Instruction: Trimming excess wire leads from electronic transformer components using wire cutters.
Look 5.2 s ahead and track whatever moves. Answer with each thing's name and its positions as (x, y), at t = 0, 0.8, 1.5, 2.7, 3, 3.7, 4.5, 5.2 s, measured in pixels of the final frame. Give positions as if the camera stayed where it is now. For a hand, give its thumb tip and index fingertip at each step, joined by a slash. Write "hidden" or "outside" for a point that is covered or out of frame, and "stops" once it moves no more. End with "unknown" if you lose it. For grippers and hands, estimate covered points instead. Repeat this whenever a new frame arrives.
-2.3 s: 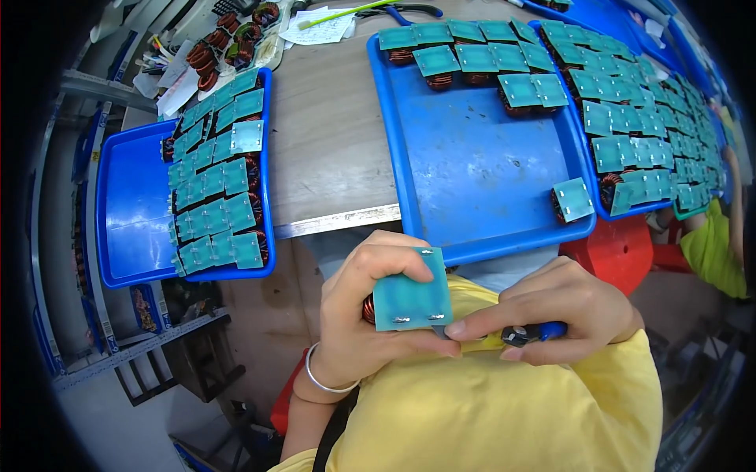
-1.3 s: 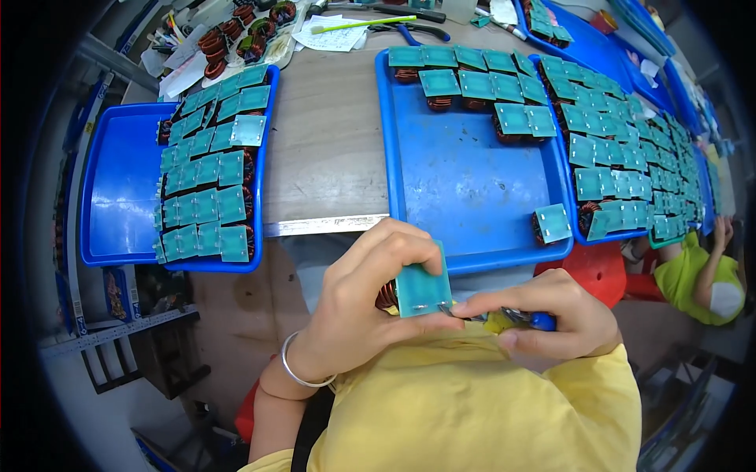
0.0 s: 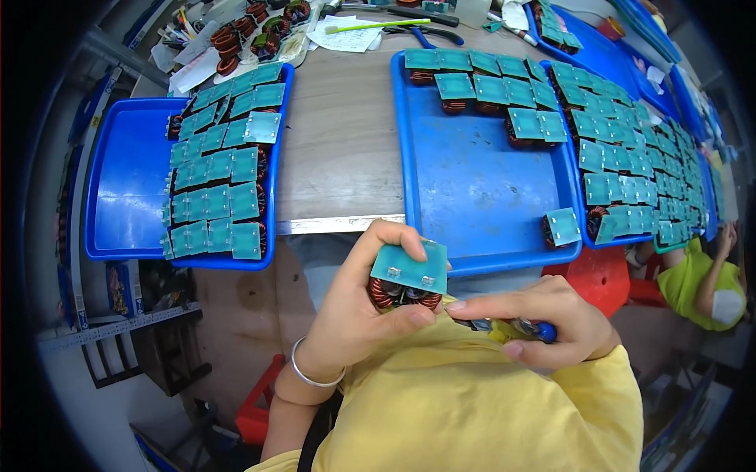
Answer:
blue-handled wire cutters: (534, 329) (531, 331) (522, 308) (369, 148) (452, 293) (511, 324) (527, 360) (528, 400)
yellow utility knife: (499, 329) (488, 334) (484, 311) (339, 167) (347, 168) stops
copper coil transformer with green board: (409, 271) (418, 286) (421, 274) (326, 283) (365, 268) (446, 303) (488, 341) (502, 390)
left hand: (436, 326)/(411, 250) (456, 349)/(429, 271) (434, 291)/(428, 258) (332, 339)/(354, 235) (410, 321)/(372, 208) (494, 369)/(445, 228) (509, 398)/(495, 276) (508, 418)/(526, 346)
right hand: (504, 349)/(456, 311) (509, 348)/(464, 317) (498, 325)/(460, 291) (355, 169)/(380, 149) (428, 321)/(453, 259) (493, 347)/(528, 304) (508, 385)/(546, 342) (510, 417)/(545, 380)

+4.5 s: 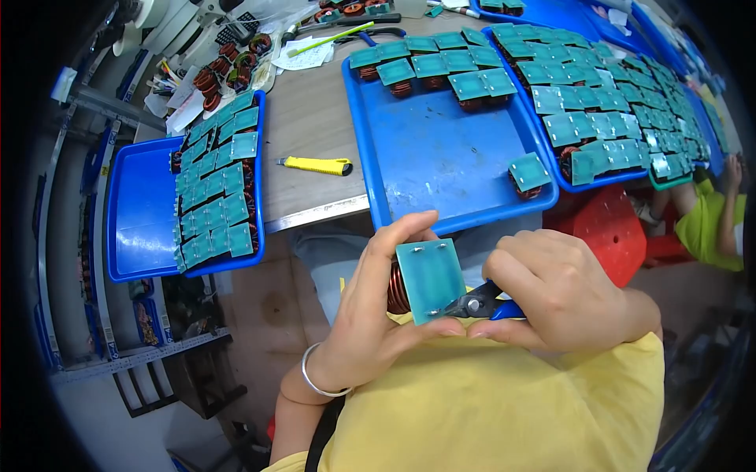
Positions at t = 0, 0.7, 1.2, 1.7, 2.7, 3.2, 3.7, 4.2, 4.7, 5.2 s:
blue-handled wire cutters: (489, 304) (506, 355) (526, 349) (512, 341) (546, 320) (504, 279) (482, 172) (495, 180) (546, 145) (532, 133)
copper coil transformer with green board: (429, 281) (459, 335) (470, 364) (465, 367) (427, 262) (466, 289) hidden hidden hidden hidden
copper coil transformer with green board: (468, 87) (468, 87) (468, 87) (468, 87) (468, 87) (468, 87) (468, 87) (434, 84) (435, 119) (416, 144)
left hand: (472, 349)/(425, 214) (486, 378)/(470, 280) (492, 407)/(481, 315) (480, 413)/(494, 312) (409, 210)/(485, 238) (428, 209)/(480, 242) (468, 118)/(451, 77) (441, 110)/(417, 89) (391, 140)/(425, 123) (419, 226)/(402, 137)
right hand: (473, 335)/(508, 281) (489, 377)/(522, 329) (503, 377)/(536, 332) (489, 358)/(532, 325) (525, 322)/(542, 318) (472, 314)/(484, 255) (480, 192)/(503, 166) (490, 203)/(514, 169) (492, 177)/(503, 134) (456, 190)/(469, 124)

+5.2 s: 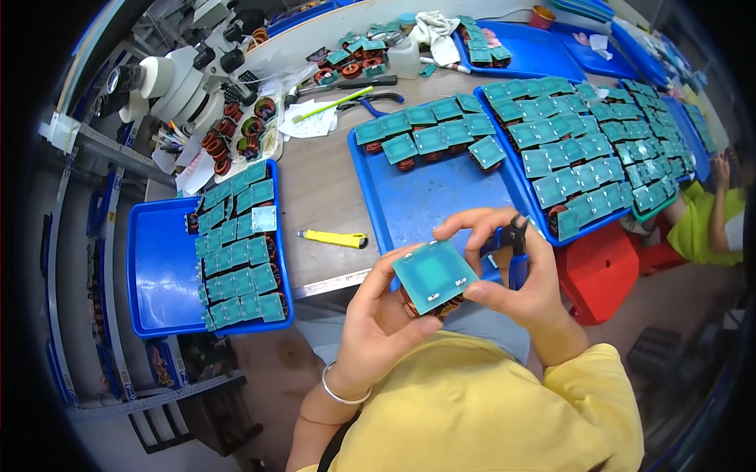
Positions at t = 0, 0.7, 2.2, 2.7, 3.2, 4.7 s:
blue-handled wire cutters: (516, 248) (489, 256) (467, 312) (523, 332) (551, 361) (540, 347)
copper coil transformer with green board: (435, 277) (403, 280) (390, 303) (487, 312) (550, 339) (527, 355)
left hand: (435, 318)/(418, 246) (428, 329)/(394, 237) (440, 330)/(393, 256) (496, 345)/(488, 277) (541, 369)/(537, 312) (510, 404)/(512, 327)
right hand: (461, 298)/(470, 241) (429, 306)/(455, 242) (457, 330)/(479, 287) (502, 353)/(532, 319) (534, 377)/(558, 351) (523, 367)/(553, 337)

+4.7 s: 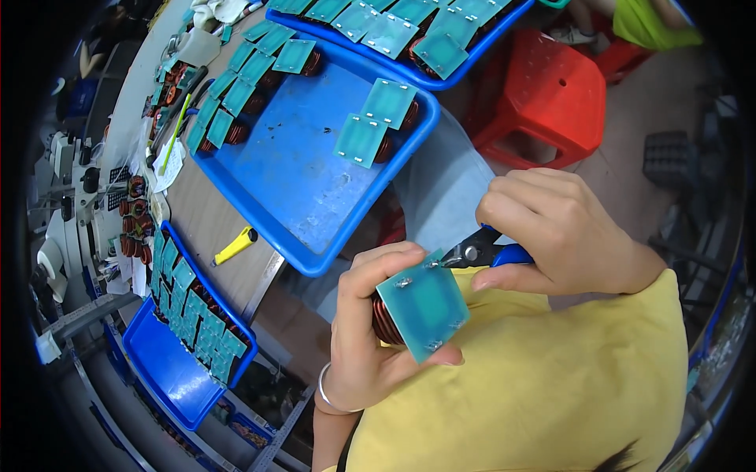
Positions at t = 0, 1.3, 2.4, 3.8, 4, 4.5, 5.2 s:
blue-handled wire cutters: (487, 250) (500, 251) (505, 244) (263, 45) (230, 73) (313, 217) (330, 221)
copper coil transformer with green board: (422, 307) (457, 305) (478, 266) (319, 168) (298, 161) stops
copper coil transformer with green board: (294, 57) (294, 57) (294, 57) (276, 69) (249, 114) (279, 286) (306, 320)
left hand: (471, 364)/(402, 254) (494, 353)/(442, 254) (493, 301)/(466, 234) (341, 197)/(293, 154) (334, 192)/(273, 154) (296, 324)/(253, 245) (272, 361)/(305, 256)
right hand: (474, 292)/(501, 224) (490, 290)/(517, 235) (486, 278)/(503, 237) (285, 81)/(285, 39) (260, 134)/(247, 74) (319, 295)/(274, 198) (341, 346)/(295, 247)

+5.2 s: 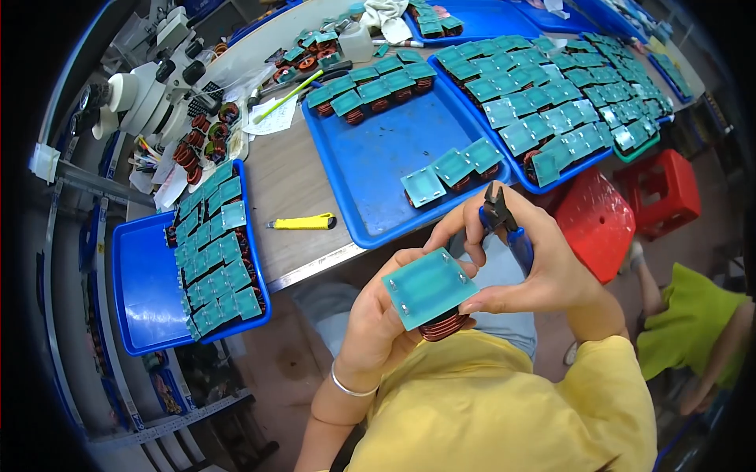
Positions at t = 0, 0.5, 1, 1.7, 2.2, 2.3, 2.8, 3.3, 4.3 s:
blue-handled wire cutters: (507, 228) (516, 245) (501, 281) (493, 311) (509, 309) (513, 311) (548, 294) (536, 296) (549, 312)
copper coil transformer with green board: (430, 290) (424, 277) (404, 271) (415, 298) (454, 294) (472, 293) (510, 313) (506, 316) (521, 302)
left hand: (402, 305)/(435, 250) (436, 326)/(414, 227) (429, 322)/(410, 232) (471, 343)/(403, 250) (488, 333)/(448, 255) (490, 326)/(466, 257) (522, 355)/(502, 277) (514, 358)/(507, 282) (525, 346)/(512, 271)
right hand: (457, 316)/(465, 234) (449, 315)/(483, 233) (479, 324)/(497, 256) (484, 336)/(508, 290) (492, 338)/(515, 290) (497, 337)/(517, 295) (530, 318)/(556, 276) (516, 325)/(545, 276) (531, 337)/(551, 294)

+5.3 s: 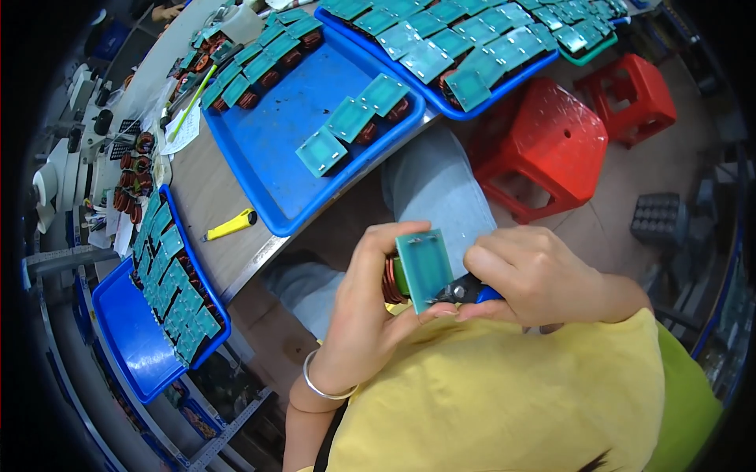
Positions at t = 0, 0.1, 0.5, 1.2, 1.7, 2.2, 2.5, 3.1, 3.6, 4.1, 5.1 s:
blue-handled wire cutters: (475, 290) (486, 286) (487, 169) (310, 38) (321, 105) (372, 147) (353, 172) (364, 177) (358, 238) (359, 372) hidden
copper coil transformer with green board: (424, 270) (423, 274) (285, 193) (305, 186) (291, 185) stops
copper coil transformer with green board: (304, 26) (304, 26) (304, 26) (309, 34) (281, 178) (294, 247) (312, 274) (310, 256) (187, 223) (133, 175) (129, 162)
left hand: (459, 313)/(421, 231) (446, 311)/(404, 230) (301, 200)/(270, 185) (316, 196)/(274, 170) (333, 211)/(268, 170) (301, 285)/(320, 211) (295, 304)/(357, 231) (285, 291)/(346, 226) (195, 241)/(192, 208) (141, 171)/(127, 169) (145, 153)/(139, 145)
right hand: (464, 319)/(488, 271) (478, 315)/(498, 267) (460, 180)/(472, 158) (324, 42)/(309, 27) (308, 158)/(292, 99) (353, 231)/(334, 160) (346, 301)/(331, 208) (339, 290)/(346, 196) (327, 306)/(309, 269) (367, 373)/(353, 374) (362, 349)/(341, 348)

